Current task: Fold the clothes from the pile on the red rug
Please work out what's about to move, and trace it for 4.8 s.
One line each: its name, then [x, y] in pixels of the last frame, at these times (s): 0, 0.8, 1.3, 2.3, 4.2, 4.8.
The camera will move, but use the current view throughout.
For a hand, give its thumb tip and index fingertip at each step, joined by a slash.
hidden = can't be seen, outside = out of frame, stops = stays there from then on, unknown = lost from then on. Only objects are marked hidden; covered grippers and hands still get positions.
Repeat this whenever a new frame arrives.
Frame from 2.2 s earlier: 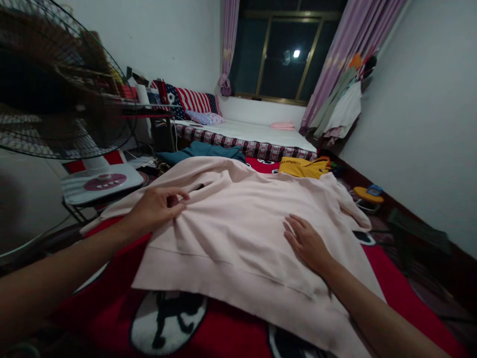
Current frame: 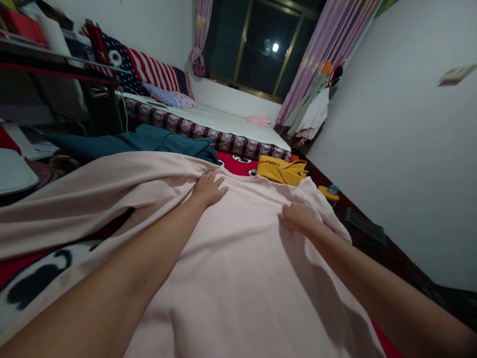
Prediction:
pale pink sweatshirt: [242, 244] [235, 261] [235, 262] [240, 247] [222, 252] [251, 256]
left hand: [228, 188]/[223, 177] [236, 224]/[225, 196] [238, 225]/[225, 196] [237, 218]/[226, 197] [132, 214]/[141, 206] [11, 81]/[36, 82]
right hand: [274, 211]/[277, 206] [259, 228]/[259, 223] [268, 271]/[267, 275] [267, 207]/[271, 201] [236, 214]/[241, 204] [220, 224]/[215, 226]

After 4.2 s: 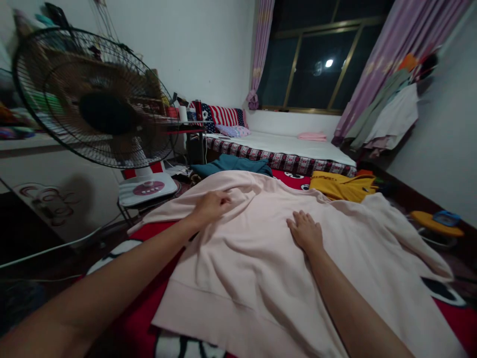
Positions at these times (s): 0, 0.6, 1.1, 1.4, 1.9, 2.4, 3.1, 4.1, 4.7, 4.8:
pale pink sweatshirt: [279, 244] [305, 250] [316, 259] [310, 264] [324, 263] [312, 258] [313, 261] [322, 253] [316, 261] [314, 257]
left hand: [227, 206]/[229, 203] [203, 148]/[205, 146] [279, 234]/[286, 225] [218, 257]/[220, 236] [291, 311]/[290, 297] [270, 216]/[274, 202] [276, 224]/[274, 213] [278, 226]/[278, 215] [276, 224]/[276, 213] [273, 224]/[276, 214]
right hand: [289, 220]/[294, 213] [279, 219]/[275, 222] unknown

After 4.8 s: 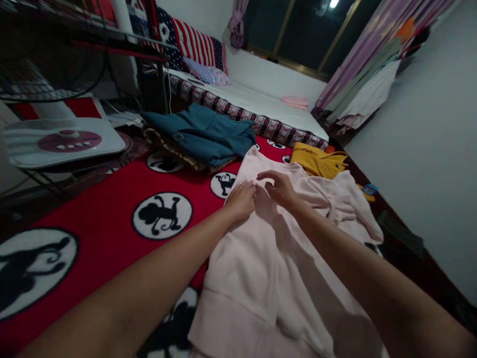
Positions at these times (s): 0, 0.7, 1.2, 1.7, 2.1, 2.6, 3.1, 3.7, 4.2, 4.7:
pale pink sweatshirt: [287, 229] [292, 249] [293, 251] [293, 235] [293, 235] [284, 227] [294, 232] [296, 228] [281, 223] [283, 223]
left hand: [253, 199]/[257, 188] [249, 205]/[260, 197] [257, 211]/[260, 199] [257, 208]/[261, 196] [273, 198]/[273, 188] [273, 200]/[274, 190] [271, 187]/[267, 176] [254, 169]/[251, 167] [259, 171]/[259, 165] [259, 167]/[262, 159]
right hand: [266, 185]/[256, 180] [223, 355]/[214, 352] outside [250, 275]/[252, 235] [291, 244]/[283, 233] [332, 210]/[336, 196] [464, 116]/[446, 119] [253, 255]/[255, 250] [282, 209]/[276, 205] [291, 210]/[291, 218]

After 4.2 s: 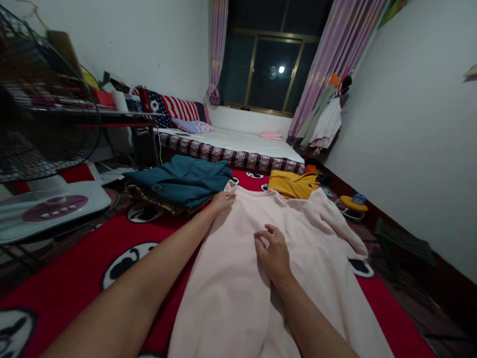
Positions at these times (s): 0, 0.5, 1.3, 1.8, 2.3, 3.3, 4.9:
pale pink sweatshirt: [265, 254] [265, 253] [267, 264] [270, 260] [273, 269] [264, 250] [269, 258]
left hand: [236, 204]/[236, 198] [236, 200]/[239, 192] [248, 215]/[250, 203] [236, 246]/[240, 225] [238, 248]/[240, 225] [235, 189]/[236, 185] [249, 223]/[245, 209]
right hand: [260, 238]/[255, 236] [269, 238]/[271, 247] [268, 234]/[271, 228] [274, 284]/[263, 277] [279, 302]/[264, 301] [247, 238]/[249, 222] [345, 218]/[347, 219]

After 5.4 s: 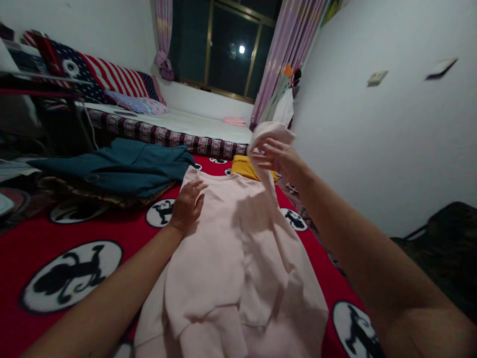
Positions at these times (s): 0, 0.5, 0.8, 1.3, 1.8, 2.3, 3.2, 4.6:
pale pink sweatshirt: [227, 239] [229, 239] [228, 241] [227, 245] [212, 240] [215, 231] [220, 225] [215, 243]
left hand: [203, 194]/[208, 185] [205, 206]/[214, 187] [208, 197]/[220, 181] [204, 154]/[206, 156] [181, 178]/[181, 181] [232, 210]/[227, 198] unknown
right hand: [264, 146]/[263, 143] [288, 262]/[289, 241] [294, 290]/[293, 262] [281, 273]/[274, 248] [222, 256]/[221, 230] [231, 236]/[226, 237] [238, 183]/[236, 183] [232, 213]/[230, 201]

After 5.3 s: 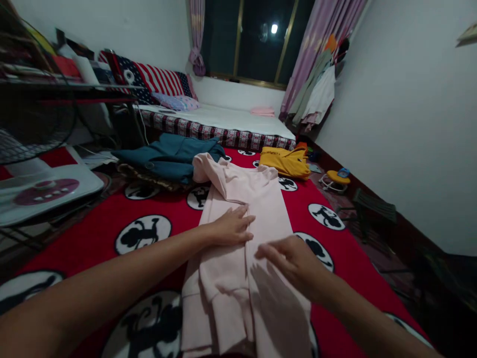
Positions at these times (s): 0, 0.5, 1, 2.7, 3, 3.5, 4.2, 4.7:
pale pink sweatshirt: [244, 234] [244, 234] [239, 219] [246, 229] [246, 222] [246, 220] [246, 219] [244, 224]
left hand: [252, 236]/[256, 220] [196, 150]/[193, 149] [230, 134]/[222, 137] [229, 272]/[242, 269] [242, 206]/[247, 202] [242, 209]/[246, 198] [233, 199]/[238, 196] [244, 212]/[244, 192]
right hand: [257, 247]/[249, 250] [227, 211]/[225, 199] [248, 194]/[243, 192] [279, 284]/[272, 276] [277, 201]/[276, 200] unknown

